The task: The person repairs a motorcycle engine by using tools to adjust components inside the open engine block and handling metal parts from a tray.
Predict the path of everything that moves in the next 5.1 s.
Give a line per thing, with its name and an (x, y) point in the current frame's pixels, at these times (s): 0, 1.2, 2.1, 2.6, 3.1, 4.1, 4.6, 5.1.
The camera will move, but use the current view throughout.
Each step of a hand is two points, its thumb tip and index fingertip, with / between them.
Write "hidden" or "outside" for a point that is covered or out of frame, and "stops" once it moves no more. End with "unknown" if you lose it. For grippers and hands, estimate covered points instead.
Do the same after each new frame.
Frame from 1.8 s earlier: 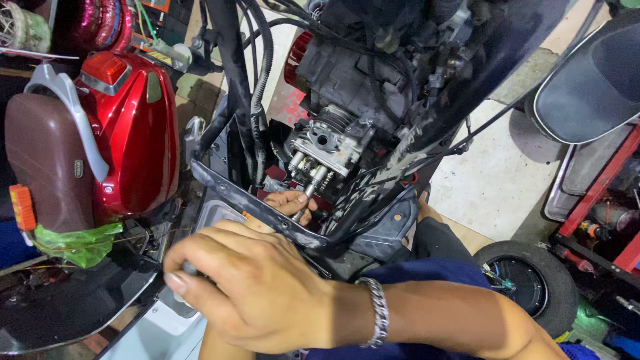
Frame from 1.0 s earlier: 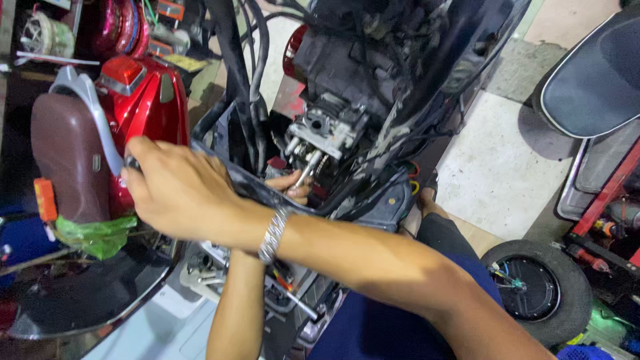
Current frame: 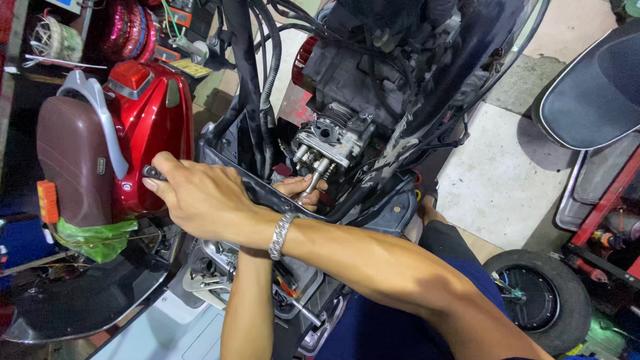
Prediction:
L-shaped metal socket wrench handle: (155, 173) (160, 210) (287, 184) (285, 221) (298, 230) (278, 221) (185, 197) (182, 182)
long silver socket: (317, 175) (287, 169) (301, 167) (305, 164) (305, 164) (288, 169) (293, 176) (288, 168)
left hand: (309, 177)/(324, 186) (292, 170)/(303, 180) (295, 165)/(304, 173) (297, 162)/(307, 170) (298, 161)/(307, 170) (285, 177)/(280, 170) (291, 183)/(295, 190) (289, 175)/(294, 184)
right hand: (151, 184)/(163, 172) (146, 219)/(155, 207) (235, 246)/(251, 243) (293, 289)/(308, 285) (322, 310)/(337, 303) (291, 269)/(281, 264) (174, 197)/(178, 191) (165, 180)/(172, 176)

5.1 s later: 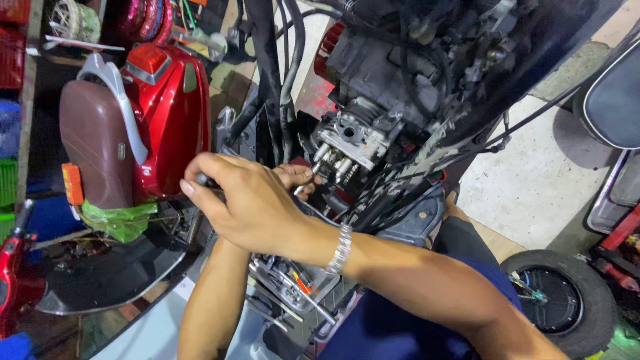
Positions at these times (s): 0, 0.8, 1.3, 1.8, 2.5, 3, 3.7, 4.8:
L-shaped metal socket wrench handle: (204, 181) (275, 208) (309, 221) (319, 227) (314, 279) (331, 268) (370, 316) (299, 334)
long silver socket: (314, 168) (316, 162) (319, 162) (319, 158) (288, 213) (307, 188) (321, 259) (257, 263)
left hand: (310, 172)/(315, 181) (318, 166)/(320, 170) (321, 165)/(317, 163) (318, 165)/(316, 161) (268, 235)/(270, 220) (380, 328)/(357, 311) (324, 323)/(317, 301) (237, 301)/(237, 300)
right hand: (191, 186)/(197, 180) (301, 265)/(298, 260) (325, 261)/(331, 237) (344, 268)/(340, 238) (340, 314)/(346, 290) (354, 301)/(358, 286) (402, 331)/(399, 319) (313, 326)/(308, 315)

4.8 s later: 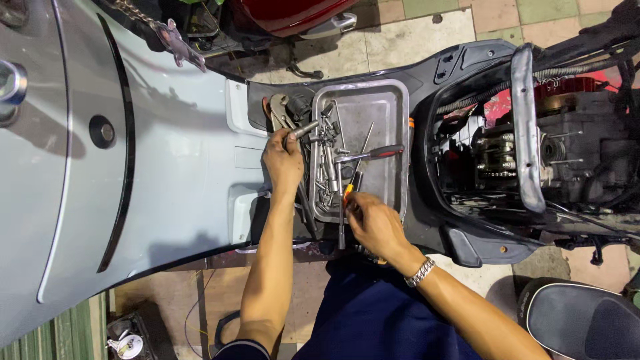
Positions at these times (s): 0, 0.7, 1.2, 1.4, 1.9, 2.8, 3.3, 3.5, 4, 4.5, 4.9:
L-shaped metal socket wrench handle: (303, 205) (296, 255) (355, 230) (387, 259) (364, 273) (485, 286) (497, 283) (496, 283) (502, 284) (597, 253) (586, 216)
long silver socket: (307, 127) (378, 183) (365, 182) stops
small dark socket: hidden hidden hidden hidden hidden hidden (508, 191) (507, 190) (500, 188) (482, 187) (518, 178)
left hand: (291, 130)/(288, 129) (288, 190)/(290, 189) (308, 191)/(322, 185) (335, 264)/(338, 271) (346, 232)/(343, 235) (488, 184)/(477, 173) (515, 191)/(497, 185) (515, 191)/(497, 186) (502, 182)/(491, 190) (491, 192)/(484, 179) (526, 190)/(525, 172)
right hand: (350, 211)/(350, 200) (374, 196)/(382, 186) (365, 264)/(364, 262) (407, 270)/(407, 267) (386, 280)/(390, 272) (509, 309)/(518, 310) (529, 306)/(530, 301) (530, 306)/(529, 300) (537, 308)/(536, 301) (618, 295)/(587, 285) (620, 251)/(601, 258)

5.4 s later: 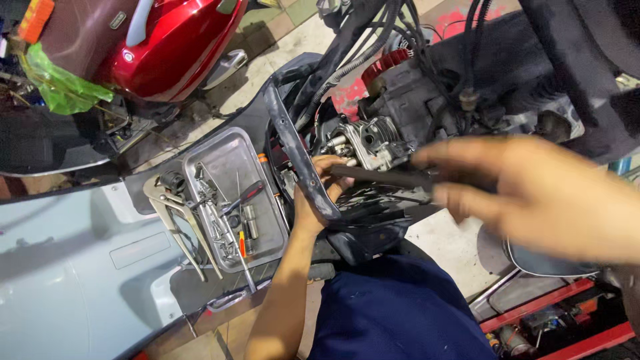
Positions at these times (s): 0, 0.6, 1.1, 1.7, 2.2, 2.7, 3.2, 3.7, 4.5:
L-shaped metal socket wrench handle: (385, 177) (333, 136) (334, 150) (375, 194) (312, 130) (331, 142) (370, 199) (315, 128) (345, 157)
left hand: (354, 180)/(345, 162) (355, 183)/(345, 175) (353, 187)/(343, 184) (347, 189)/(346, 175) (349, 183)/(338, 188) (351, 184)/(343, 178) (342, 192)/(346, 173) (353, 179)/(344, 189) (361, 182)/(354, 177)
right hand: (433, 191)/(424, 162) (315, 88)/(332, 83) (312, 90)/(334, 90) (386, 199)/(384, 187) (276, 63)/(288, 72) (313, 85)/(328, 78) (387, 196)/(392, 187) (276, 55)/(293, 57) (326, 95)/(339, 94)

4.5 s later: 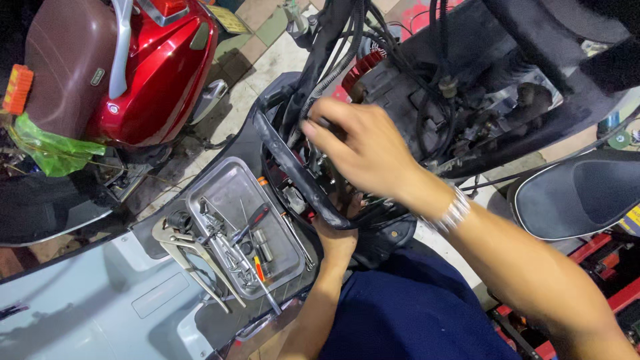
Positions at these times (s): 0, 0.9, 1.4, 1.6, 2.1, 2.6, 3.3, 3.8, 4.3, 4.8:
L-shaped metal socket wrench handle: (338, 178) (303, 155) (319, 166) (330, 175) (355, 193) (299, 152) (336, 175) (355, 183) (311, 153) (329, 167)
left hand: (359, 196)/(351, 192) (348, 189)/(345, 193) (360, 194)/(352, 192) (356, 198)/(348, 188) (350, 204)/(346, 189) (349, 193)/(342, 202) (360, 198)/(353, 194) (358, 200)/(349, 191) (352, 192)/(345, 199) (357, 192)/(351, 191)
right hand: (307, 130)/(319, 125) (249, 95)/(255, 93) (271, 111)/(274, 92) (305, 129)/(309, 115) (360, 194)/(359, 184) (252, 96)/(265, 106) (318, 147)/(324, 133) (349, 167)/(348, 158) (259, 91)/(273, 104) (287, 111)/(298, 98)

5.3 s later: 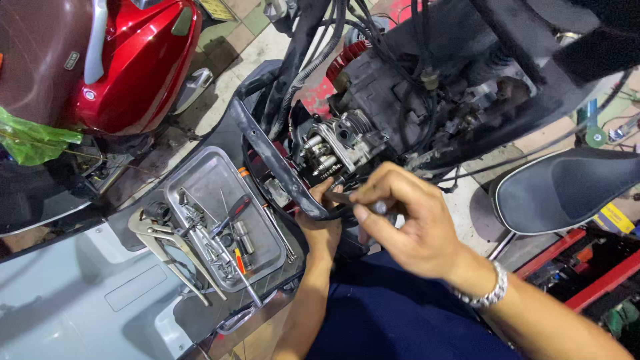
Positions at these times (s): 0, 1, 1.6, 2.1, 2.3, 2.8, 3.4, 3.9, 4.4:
L-shaped metal socket wrench handle: (348, 199) (304, 150) (345, 195) (294, 143) (298, 146) (328, 172) (349, 174) (293, 145) (339, 159)
left hand: (339, 192)/(331, 182) (340, 185)/(333, 183) (341, 190)/(332, 178) (335, 181)/(331, 178) (339, 182)/(334, 180) (341, 185)/(332, 180) (343, 188)/(336, 181) (336, 183)/(332, 182) (352, 183)/(342, 179)
right hand: (354, 206)/(365, 205) (268, 103)/(277, 89) (350, 196)/(360, 197) (244, 80)/(255, 84) (248, 86)/(261, 85) (310, 144)/(321, 133) (340, 173)/(347, 169) (244, 84)/(249, 85) (337, 104)/(336, 105)

